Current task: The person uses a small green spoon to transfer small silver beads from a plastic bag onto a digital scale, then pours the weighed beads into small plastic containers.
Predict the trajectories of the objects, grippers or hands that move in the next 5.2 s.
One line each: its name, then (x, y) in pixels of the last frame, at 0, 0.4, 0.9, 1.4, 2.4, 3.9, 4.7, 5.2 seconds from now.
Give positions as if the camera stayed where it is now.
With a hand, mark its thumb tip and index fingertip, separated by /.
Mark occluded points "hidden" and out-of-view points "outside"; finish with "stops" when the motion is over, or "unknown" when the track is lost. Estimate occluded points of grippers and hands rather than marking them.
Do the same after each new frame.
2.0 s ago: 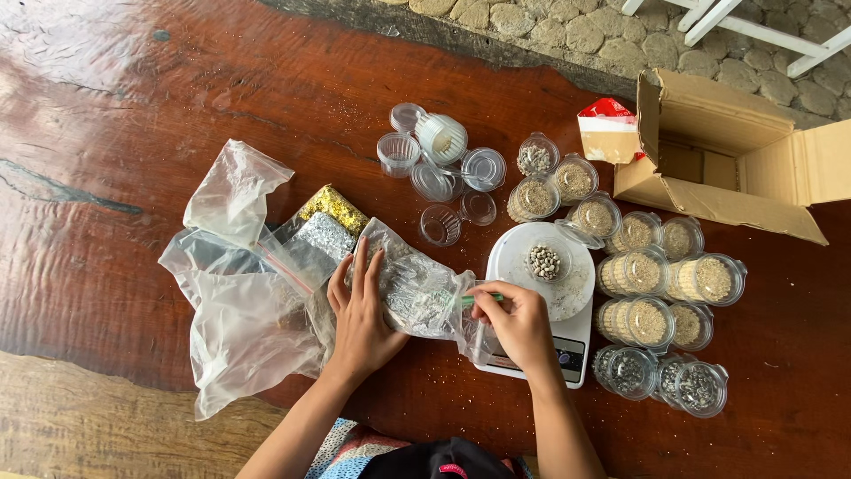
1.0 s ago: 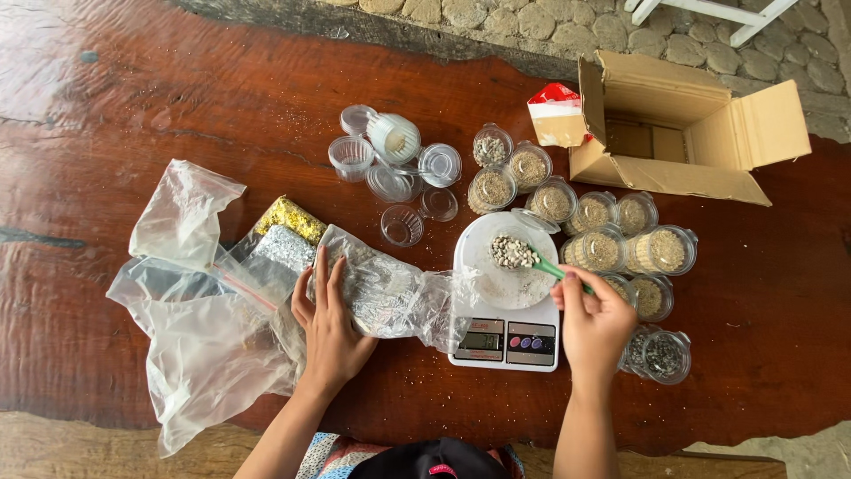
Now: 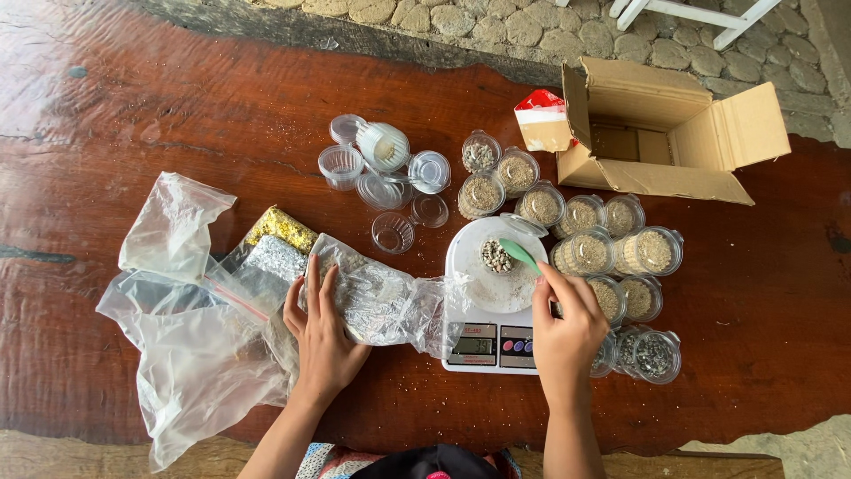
small green spoon: (525, 258) (476, 305) (439, 306) (405, 307) (518, 262) (386, 312) hidden hidden
clear plastic bag of grey-white beads: (372, 298) (374, 299) (371, 301) (374, 305) (370, 308) (364, 320) (368, 335) (368, 335)
small clear lidded container: (497, 255) (497, 255) (497, 255) (497, 255) (497, 255) (497, 255) (501, 256) (509, 232)
left hand: (368, 337)/(337, 270) (357, 343)/(336, 270) (370, 339)/(342, 269) (359, 341)/(340, 271) (346, 343)/(334, 274) (340, 357)/(348, 289) (478, 277)/(492, 217) (504, 273)/(502, 177)
right hand: (546, 281)/(540, 266) (509, 319)/(497, 305) (406, 315)/(402, 319) (424, 314)/(408, 305) (543, 283)/(534, 267) (416, 340)/(404, 317) (485, 292)/(535, 237) (496, 255)/(541, 230)

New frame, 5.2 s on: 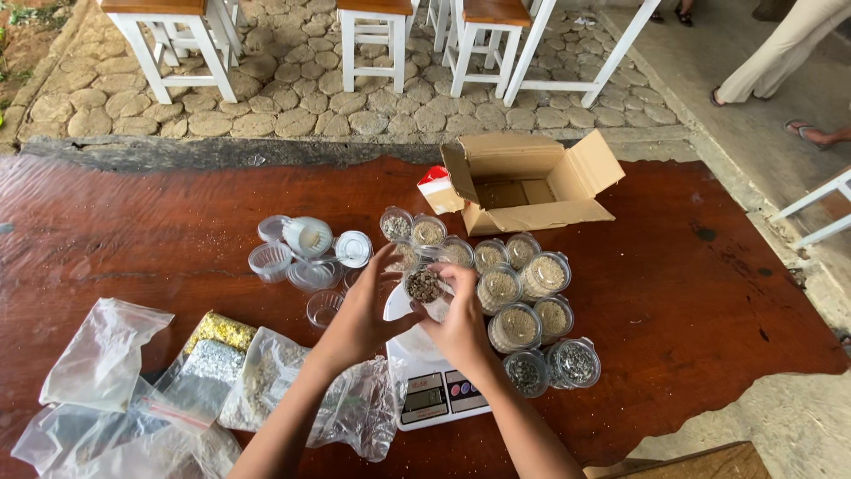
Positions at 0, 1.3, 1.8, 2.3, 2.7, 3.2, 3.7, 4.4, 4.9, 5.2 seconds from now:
small clear lidded container: (423, 285) (419, 278) (413, 279) (411, 282) (415, 281) (423, 286) (424, 287) (412, 282) (377, 239) (388, 209)
left hand: (417, 319)/(396, 240) (416, 298)/(419, 265) (402, 273)/(401, 253) (399, 277)/(398, 249) (397, 261)/(406, 245) (415, 278)/(422, 260) (413, 281)/(415, 261) (406, 277)/(412, 256) (370, 244)/(362, 220) (379, 203)/(379, 188)
right hand: (413, 306)/(442, 276) (418, 305)/(444, 281) (403, 311)/(428, 263) (427, 271)/(422, 253) (425, 270)/(424, 259) (427, 263)/(430, 266) (425, 264)/(429, 270) (416, 278)/(416, 268) (485, 241)/(486, 225) (475, 251)/(477, 230)

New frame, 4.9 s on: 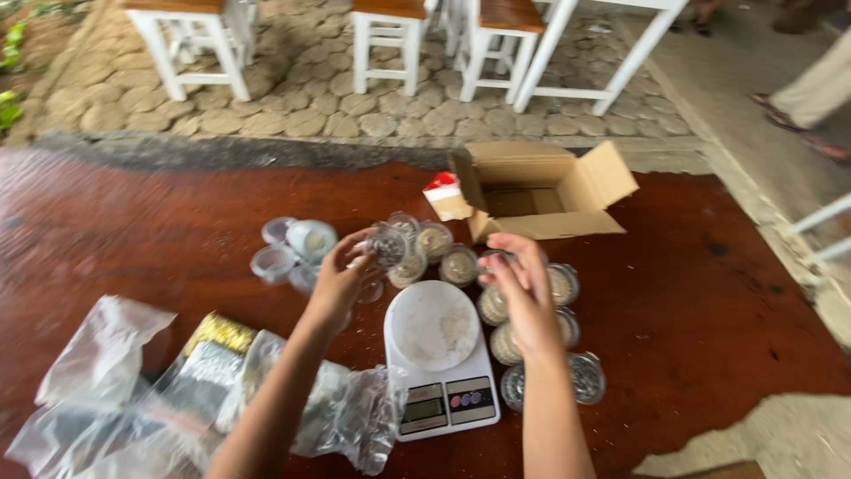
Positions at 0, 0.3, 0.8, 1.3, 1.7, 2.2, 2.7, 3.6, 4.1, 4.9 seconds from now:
small clear lidded container: (386, 246) (398, 215) (398, 223) stops
left hand: (378, 252)/(370, 227) (388, 209)/(389, 193) (388, 210)/(391, 202) (391, 209)/(392, 207) (388, 210)/(393, 210) (340, 194)/(325, 173) (315, 238)/(306, 222) (292, 254)/(290, 249) (287, 260)/(285, 252) (287, 252)/(295, 245)
right hand: (496, 255)/(497, 237) (485, 264)/(488, 243) (482, 265)/(485, 243) (447, 300)/(439, 289) (411, 369)/(405, 342) (404, 375)/(398, 347) (396, 388)/(387, 359) (408, 373)/(402, 339) (411, 370)/(405, 337) (415, 363)/(411, 331)

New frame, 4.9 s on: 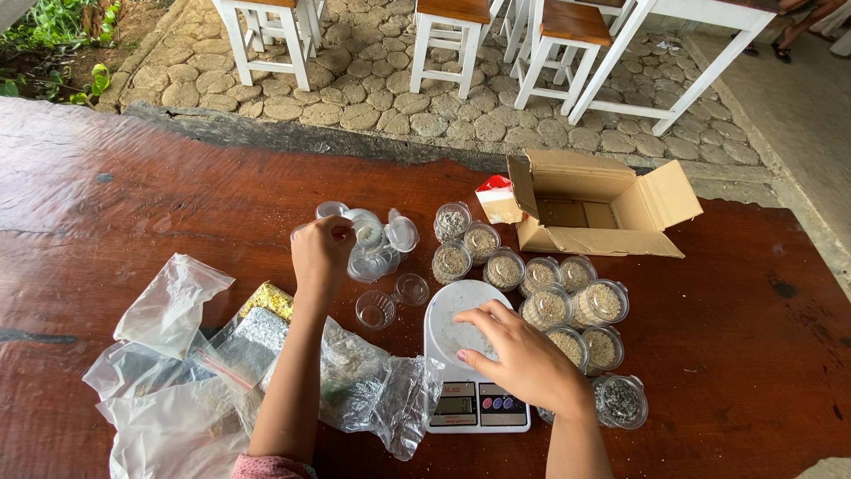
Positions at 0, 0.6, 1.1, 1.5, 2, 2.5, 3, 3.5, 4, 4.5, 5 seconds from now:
clear plastic bag of grey-white beads: (362, 383) (362, 383) (362, 383) (362, 383) (362, 383) (362, 383) (362, 383) (362, 383) (346, 376) (334, 379) (359, 382)
small clear lidded container: (370, 255) (413, 264) (463, 309) (462, 315) (463, 313) (460, 313) (464, 315) stops
left hand: (345, 234)/(353, 228) (393, 259)/(399, 240) (448, 300)/(453, 299) (454, 309)/(449, 296) (447, 303)/(452, 298) (452, 307)/(453, 301) (452, 306)/(450, 297) (440, 303)/(432, 288) (320, 341)/(317, 318) (291, 367)/(297, 339) (304, 373)/(305, 342)
right hand: (461, 354)/(459, 323) (468, 351)/(469, 316) (502, 339)/(499, 317) (508, 327)/(507, 327) (494, 303)/(496, 300) (484, 335)/(490, 333) (493, 309)/(496, 287) (504, 315)/(529, 273) (402, 413)/(377, 397) (389, 410)/(382, 396) (401, 413)/(412, 413)

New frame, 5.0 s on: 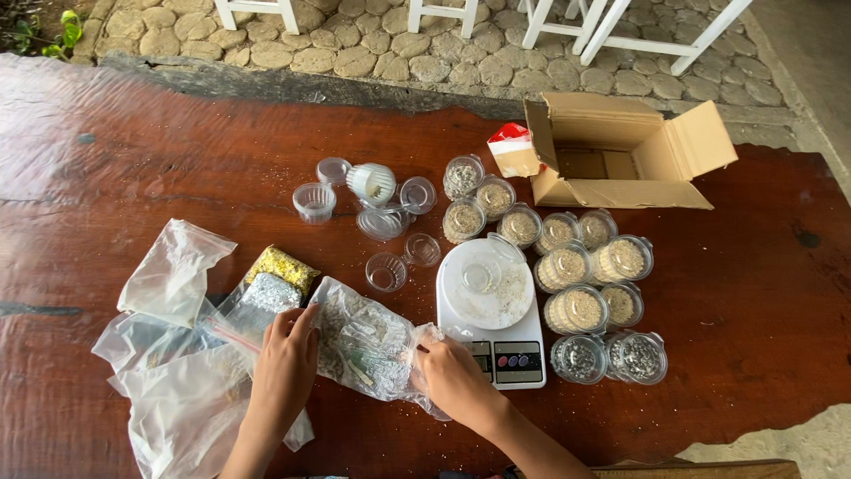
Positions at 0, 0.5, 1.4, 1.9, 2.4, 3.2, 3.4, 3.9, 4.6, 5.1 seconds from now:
small green spoon: (367, 359) hidden hidden hidden hidden hidden (390, 346) (430, 345) (506, 296) (497, 276)
clear plastic bag of grey-white beads: (370, 346) (365, 342) (365, 328) (356, 330) (367, 328) (355, 331) (358, 336) (360, 336) (360, 323) (366, 324)
left hand: (313, 336)/(312, 306) (434, 419)/(401, 334) (399, 384)/(340, 323) (396, 377)/(342, 316) (394, 379)/(345, 321) (398, 376)/(358, 315) (399, 381)/(351, 313) (396, 369)/(342, 314) (382, 370)/(342, 310) (387, 377)/(348, 312)
right hand: (412, 373)/(424, 373) (436, 352)/(425, 336) (412, 338)/(405, 326) (399, 360)/(403, 345) (424, 336)/(411, 316) (415, 359)/(415, 331) (418, 352)/(421, 343) (458, 343)/(455, 357) (549, 312)/(541, 314) (536, 288)/(533, 294)

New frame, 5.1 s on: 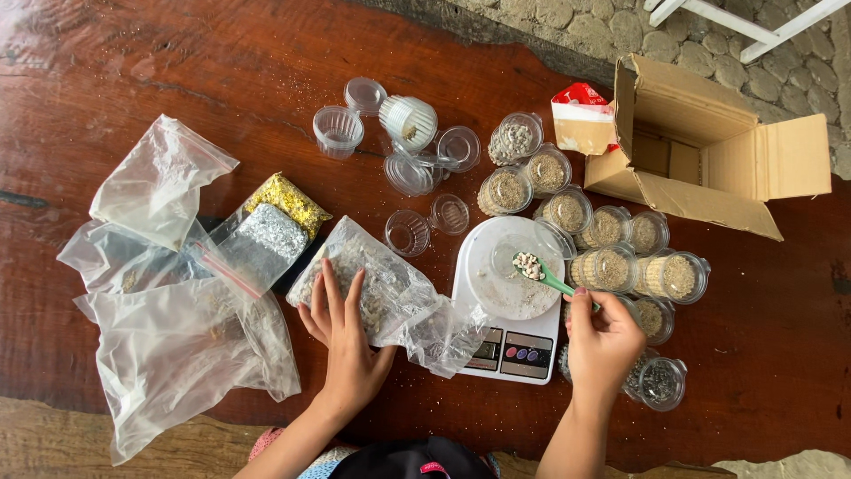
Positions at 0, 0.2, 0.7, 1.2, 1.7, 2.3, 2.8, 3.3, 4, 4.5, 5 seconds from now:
small green spoon: (545, 275) (545, 274) (540, 269) (542, 269) (546, 268) (549, 279) (594, 314) (592, 317) (560, 333) (472, 353) (445, 336)
left hand: (391, 348)/(362, 275) (393, 348)/(364, 277) (397, 343)/(366, 277) (395, 345)/(367, 276) (393, 345)/(366, 277) (435, 373)/(447, 337) (488, 278)/(480, 268) (490, 283)/(481, 277) (471, 298)/(475, 274) (426, 411)/(404, 318) (431, 383)/(417, 317)
right hand: (578, 293)/(572, 297) (579, 287)/(572, 296) (573, 283)/(567, 295) (575, 285)/(572, 296) (578, 285)/(578, 295) (585, 315)/(580, 314) (632, 356)/(621, 353) (631, 363)/(619, 356) (605, 364)/(596, 352) (497, 367)/(491, 350) (462, 353)/(462, 333)

